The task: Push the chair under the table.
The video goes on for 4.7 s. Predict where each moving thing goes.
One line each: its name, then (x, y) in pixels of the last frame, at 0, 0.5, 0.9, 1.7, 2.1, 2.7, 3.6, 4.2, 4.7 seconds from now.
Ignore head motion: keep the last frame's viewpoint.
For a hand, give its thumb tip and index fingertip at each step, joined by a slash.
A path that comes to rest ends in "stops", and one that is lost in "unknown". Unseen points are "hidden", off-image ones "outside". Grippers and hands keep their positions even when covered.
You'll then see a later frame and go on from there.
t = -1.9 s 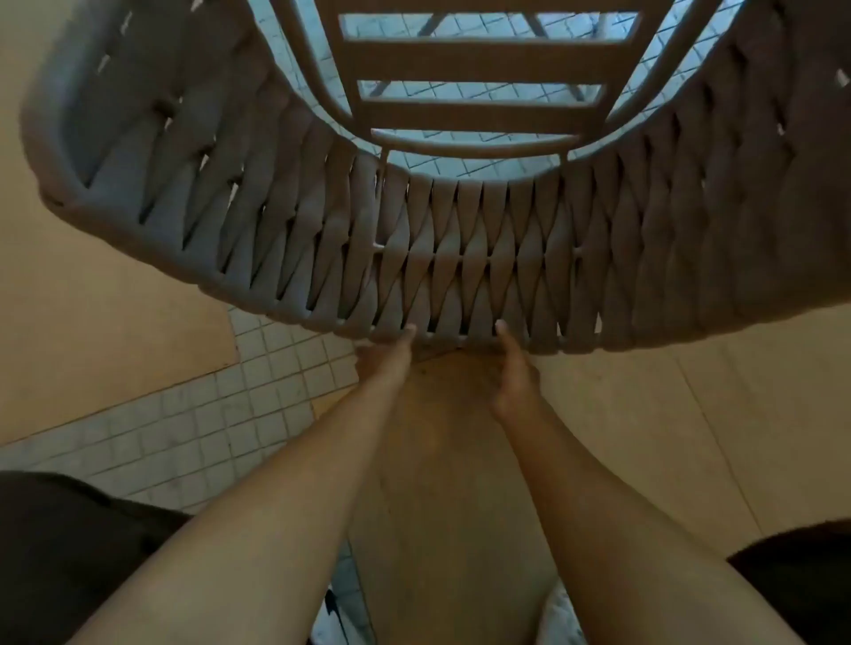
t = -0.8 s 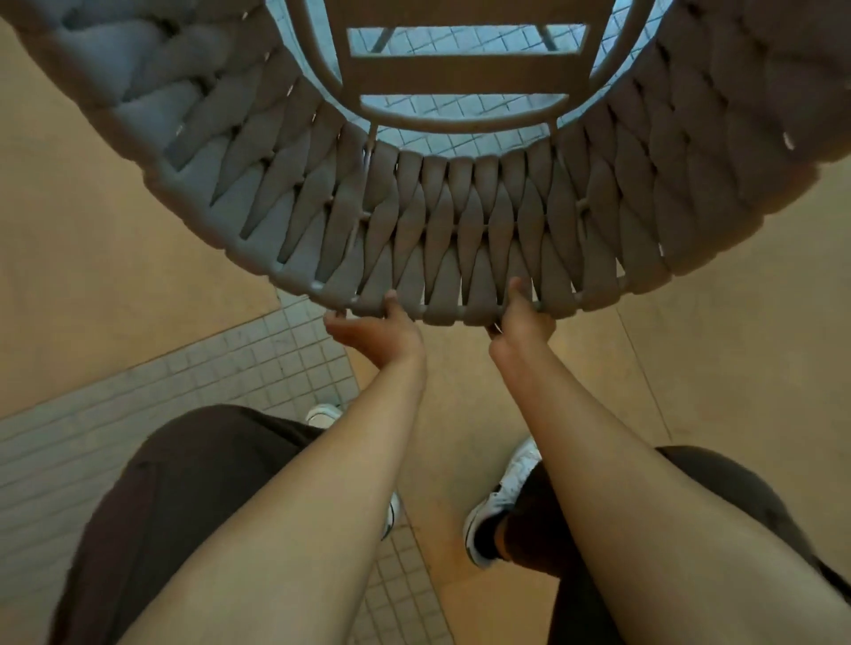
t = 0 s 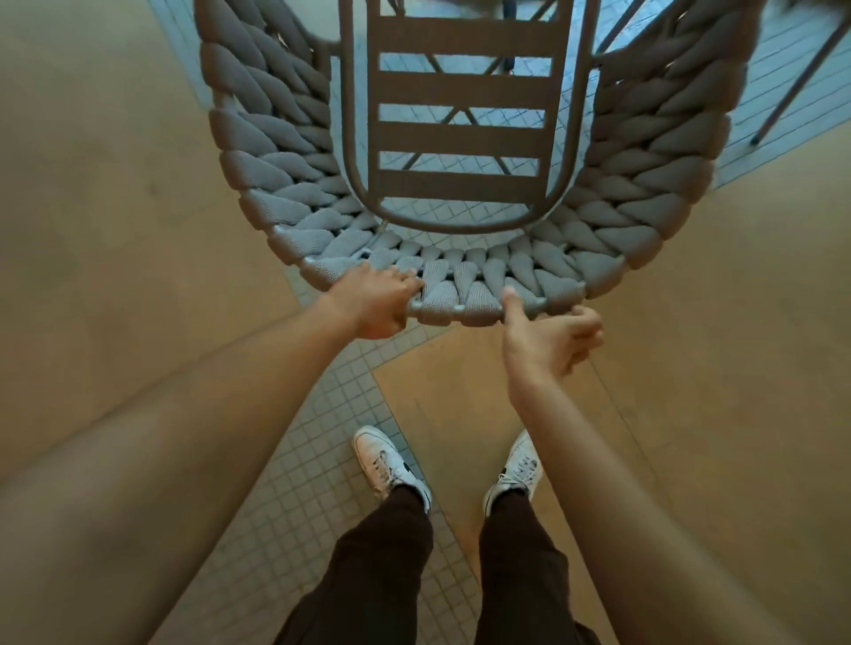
woven chair with bare slatted seat: (461, 160) (454, 119) (458, 94) (470, 14) outside outside outside outside outside
left hand: (402, 315)/(420, 277) (361, 215)/(376, 203) (370, 178)/(390, 162) (359, 43)/(380, 33) outside outside outside outside outside
right hand: (507, 288)/(566, 308) (410, 226)/(467, 211) (424, 182)/(455, 175) (402, 45)/(438, 54) outside outside outside outside outside

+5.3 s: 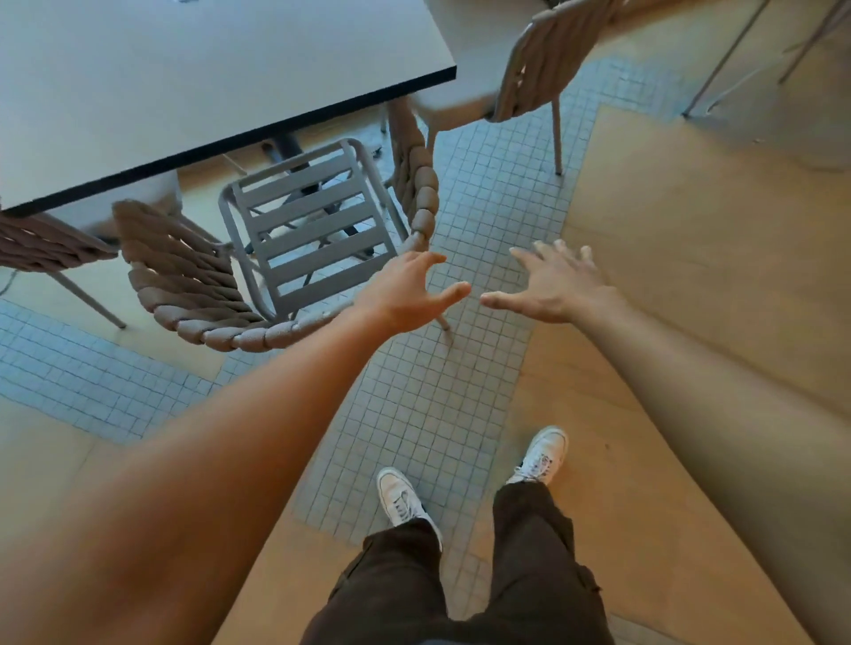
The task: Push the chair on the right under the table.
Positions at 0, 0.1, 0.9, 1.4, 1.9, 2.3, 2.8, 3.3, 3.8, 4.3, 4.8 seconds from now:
woven chair with gray cushion: (499, 53) (499, 53) (499, 53) (499, 53) (499, 53) (499, 53) (499, 53) (499, 53) (503, 11) (476, 25) (454, 32)
left hand: (473, 285)/(443, 259) (508, 267)/(476, 230) (706, 79)/(663, 31) outside outside outside outside outside outside/(601, 3) outside/(579, 9) outside
right hand: (480, 294)/(515, 244) (517, 281)/(550, 230) (727, 111)/(745, 58) outside outside outside outside outside outside outside outside

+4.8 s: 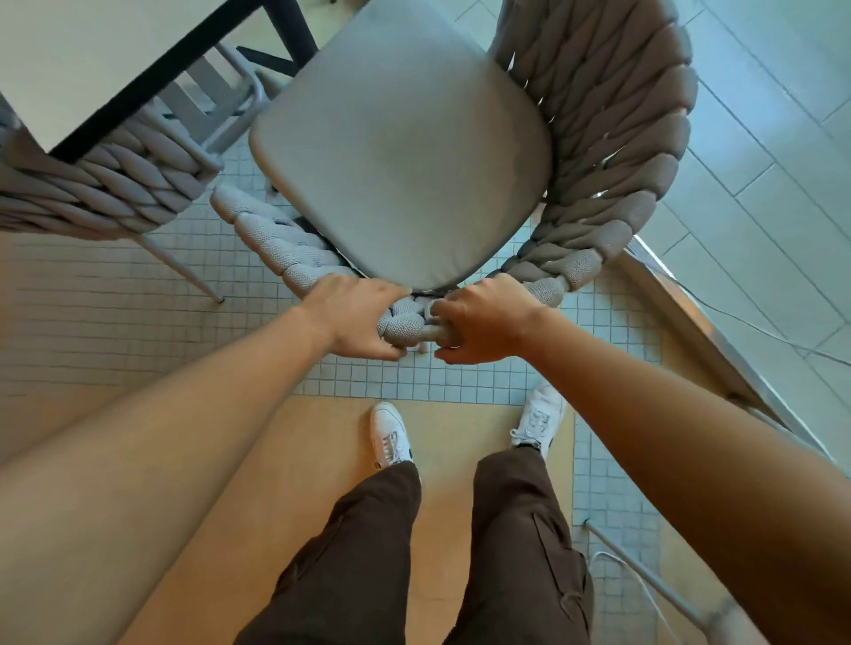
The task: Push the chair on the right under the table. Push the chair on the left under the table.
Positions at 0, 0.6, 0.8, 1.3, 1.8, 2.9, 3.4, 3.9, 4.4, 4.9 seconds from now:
woven chair with gray cushion: (445, 160) (437, 165) (427, 159) (440, 149) (440, 145) (432, 179) stops
left hand: (412, 347)/(411, 285) (525, 324)/(494, 300) (513, 319)/(487, 296) (511, 307)/(488, 279) (503, 306)/(479, 280) (396, 373)/(340, 312) (103, 495)/(49, 431) outside outside outside
right hand: (436, 349)/(448, 316) (572, 290)/(573, 256) (564, 284)/(572, 247) (565, 279)/(573, 245) (559, 271)/(583, 243) (423, 372)/(396, 259) (96, 511)/(103, 371) outside outside outside

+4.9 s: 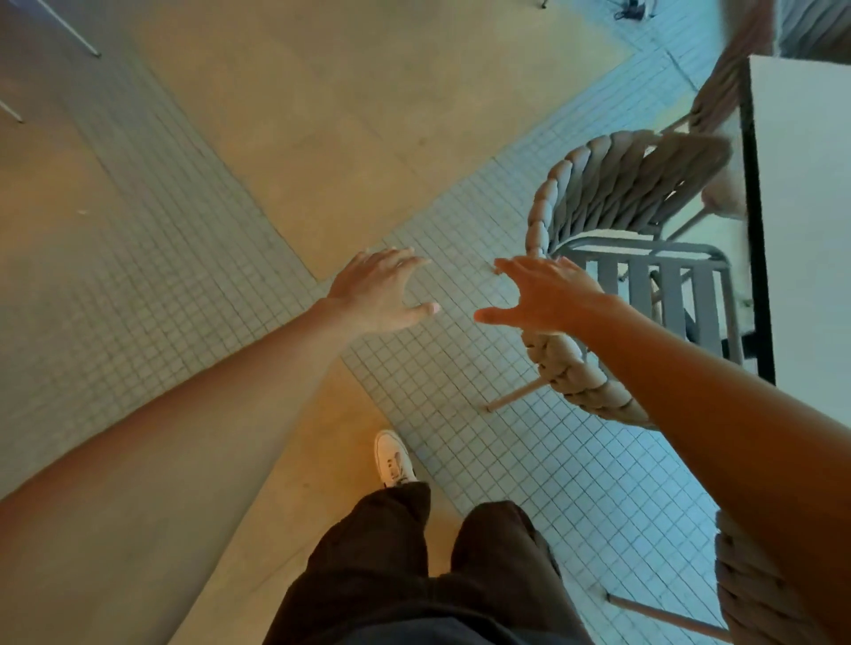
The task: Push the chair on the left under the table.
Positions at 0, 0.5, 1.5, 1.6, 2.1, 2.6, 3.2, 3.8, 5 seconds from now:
woven chair with gray cushion: (758, 60) (758, 60) (758, 60) (758, 60) (758, 60) (758, 60) (758, 60) (758, 60) outside
left hand: (439, 305)/(424, 254) (415, 171)/(413, 134) outside outside outside outside outside outside outside
right hand: (473, 315)/(495, 257) (453, 173)/(486, 137) outside outside outside outside outside outside/(777, 9) outside

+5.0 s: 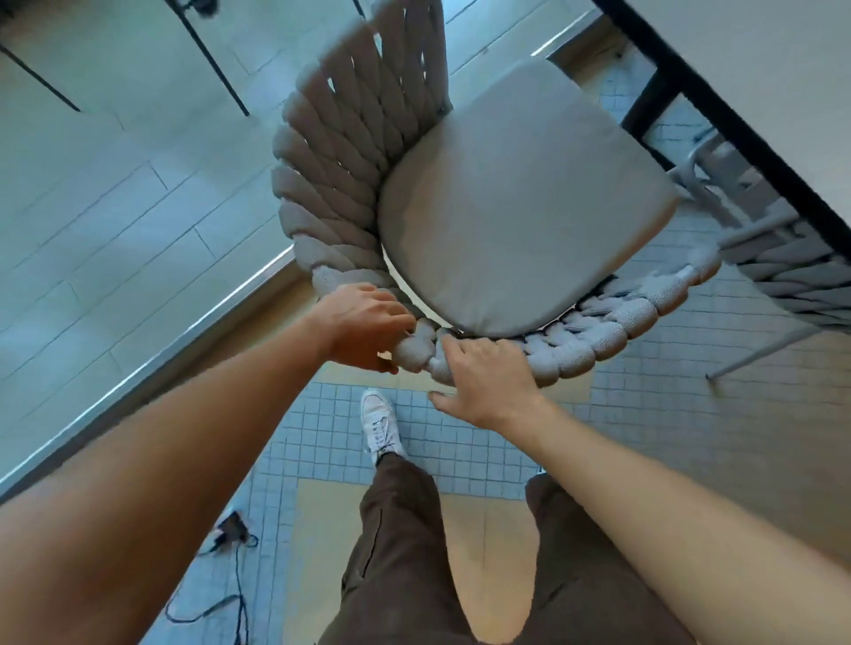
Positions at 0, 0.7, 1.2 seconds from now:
woven chair with gray cushion: (485, 213) (486, 207) (493, 182)
left hand: (402, 372)/(418, 328) (375, 327)/(383, 293) (376, 302)/(384, 270)
right hand: (427, 390)/(448, 339) (379, 337)/(405, 317) (396, 310)/(418, 294)

